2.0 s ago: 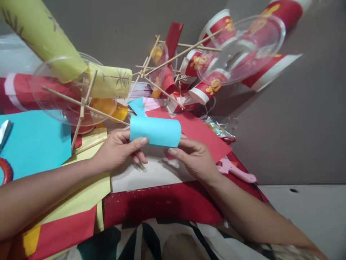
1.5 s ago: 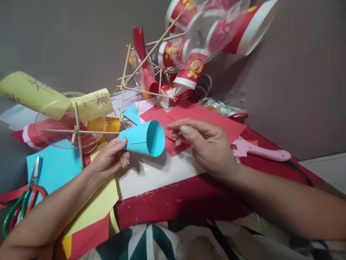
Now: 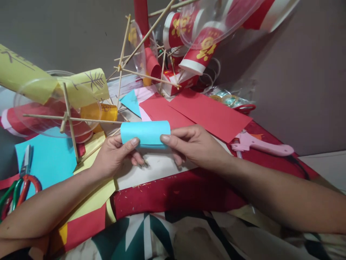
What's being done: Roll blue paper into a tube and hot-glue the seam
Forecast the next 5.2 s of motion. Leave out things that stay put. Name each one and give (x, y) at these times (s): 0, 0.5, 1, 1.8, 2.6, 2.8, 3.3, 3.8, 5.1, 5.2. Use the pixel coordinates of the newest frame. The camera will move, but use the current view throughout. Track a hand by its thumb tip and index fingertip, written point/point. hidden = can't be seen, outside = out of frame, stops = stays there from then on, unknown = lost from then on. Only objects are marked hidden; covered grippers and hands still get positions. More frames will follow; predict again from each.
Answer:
blue paper tube: (145, 134) (144, 137) (140, 137) (141, 137) (141, 135) (140, 135) (145, 137) (145, 134) (152, 126) (154, 124)
left hand: (143, 140)/(140, 148) (142, 143)/(143, 152) (135, 151)/(135, 155) (135, 145)/(135, 150) (135, 140)/(135, 147) (133, 139)/(132, 147) (140, 143)/(143, 144) (146, 143)/(146, 147) (132, 133)/(131, 136) (128, 131)/(128, 132)
right hand: (158, 139)/(171, 155) (155, 143)/(170, 158) (156, 135)/(168, 144) (155, 138)/(164, 144) (156, 141)/(162, 146) (155, 142)/(159, 145) (155, 142)/(160, 147) (156, 141)/(156, 143) (159, 129)/(167, 137) (161, 127)/(169, 134)

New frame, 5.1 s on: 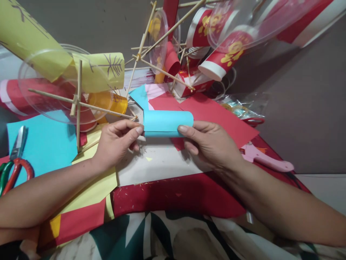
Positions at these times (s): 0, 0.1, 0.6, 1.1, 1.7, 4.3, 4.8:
blue paper tube: (168, 123) (170, 121) (165, 134) (162, 153) (162, 149) (169, 156) (168, 147)
left hand: (145, 128)/(142, 131) (141, 125)/(140, 126) (145, 144)/(156, 138) (147, 164)/(156, 156) (149, 143)/(154, 136) (152, 150)/(142, 165) (148, 143)/(145, 156)
right hand: (177, 127)/(181, 137) (180, 125)/(183, 134) (175, 134)/(180, 142) (167, 147)/(179, 155) (174, 144)/(169, 125) unknown

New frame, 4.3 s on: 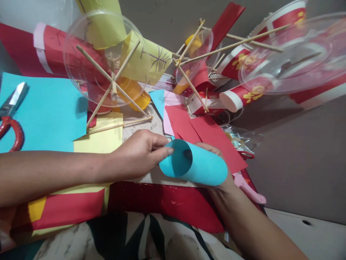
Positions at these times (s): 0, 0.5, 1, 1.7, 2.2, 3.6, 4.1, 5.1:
blue paper tube: (194, 162) (194, 154) (187, 153) (171, 129) (178, 141) (189, 146) (180, 157) (207, 124)
left hand: (174, 152)/(160, 163) (170, 144)/(165, 156) (178, 157)/(171, 155) (181, 138)/(169, 131) (180, 146)/(173, 137) (166, 141)/(163, 143) (168, 117)/(170, 115) (168, 112)/(163, 103)

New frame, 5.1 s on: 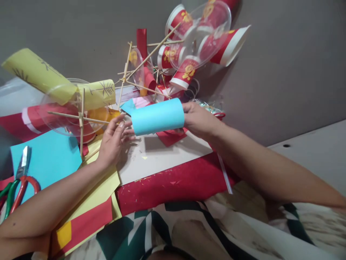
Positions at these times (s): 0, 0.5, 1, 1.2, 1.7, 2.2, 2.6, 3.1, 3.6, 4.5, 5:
blue paper tube: (157, 117) (155, 136) (158, 150) (147, 171) (151, 169) (155, 160) (155, 155) (149, 139) (152, 140) (154, 143) (159, 151)
left hand: (127, 122)/(126, 117) (141, 137)/(140, 136) (139, 138)/(143, 140) (137, 136)/(140, 136) (143, 135)/(146, 136) (136, 131)/(137, 131) (133, 131)/(136, 129) (139, 131)/(140, 130) (140, 138)/(145, 132) (139, 142)/(144, 134) (143, 147)/(151, 142)

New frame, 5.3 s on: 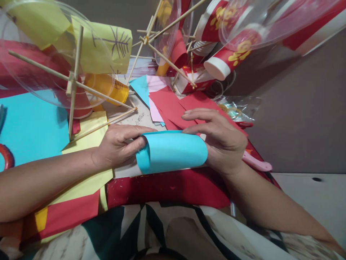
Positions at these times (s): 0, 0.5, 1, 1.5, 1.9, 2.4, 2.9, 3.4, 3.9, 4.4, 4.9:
blue paper tube: (172, 152) (170, 162) (167, 152) (165, 152) (166, 149) (177, 125) (171, 128) (168, 129) (168, 127) (164, 130) (166, 130)
left hand: (150, 140)/(162, 139) (147, 156)/(171, 146) (146, 156)/(163, 147) (147, 148)/(158, 149) (149, 147)/(159, 141) (157, 131)/(155, 121) (150, 131)/(150, 129) (150, 132)/(149, 132) (151, 131)/(148, 131) (150, 124)/(148, 129) (153, 124)/(147, 133)
right hand: (183, 138)/(181, 134) (180, 142)/(180, 129) (195, 123)/(190, 128) (178, 133)/(196, 151) (179, 134)/(194, 148) (192, 122)/(204, 141) (187, 125)/(199, 144) (184, 126)/(197, 145) (184, 128)/(190, 145) (192, 117)/(202, 141) (184, 126)/(198, 146)

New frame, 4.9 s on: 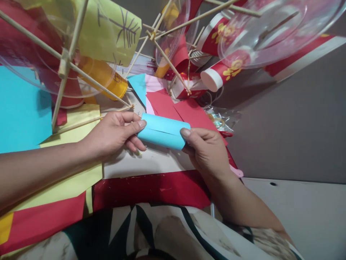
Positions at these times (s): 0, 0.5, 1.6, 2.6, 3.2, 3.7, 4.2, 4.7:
blue paper tube: (164, 131) (165, 133) (161, 135) (164, 129) (157, 116) (157, 121) (156, 121) (153, 123)
pink hot glue gun: (236, 172) (236, 172) (236, 172) (236, 172) (226, 161) (219, 154) (317, 187) (273, 134)
left hand: (152, 123)/(145, 132) (151, 123)/(140, 136) (151, 129)/(145, 141) (154, 130)/(150, 134) (148, 123)/(145, 123) (146, 127)/(148, 124) (143, 127)/(145, 123) (143, 124)/(143, 124)
right hand: (181, 129)/(191, 150) (182, 128)/(190, 147) (177, 131)/(189, 149) (175, 134)/(174, 141) (210, 128)/(207, 133) (227, 165)/(220, 149) (310, 205)/(287, 187) (274, 155)/(245, 138)

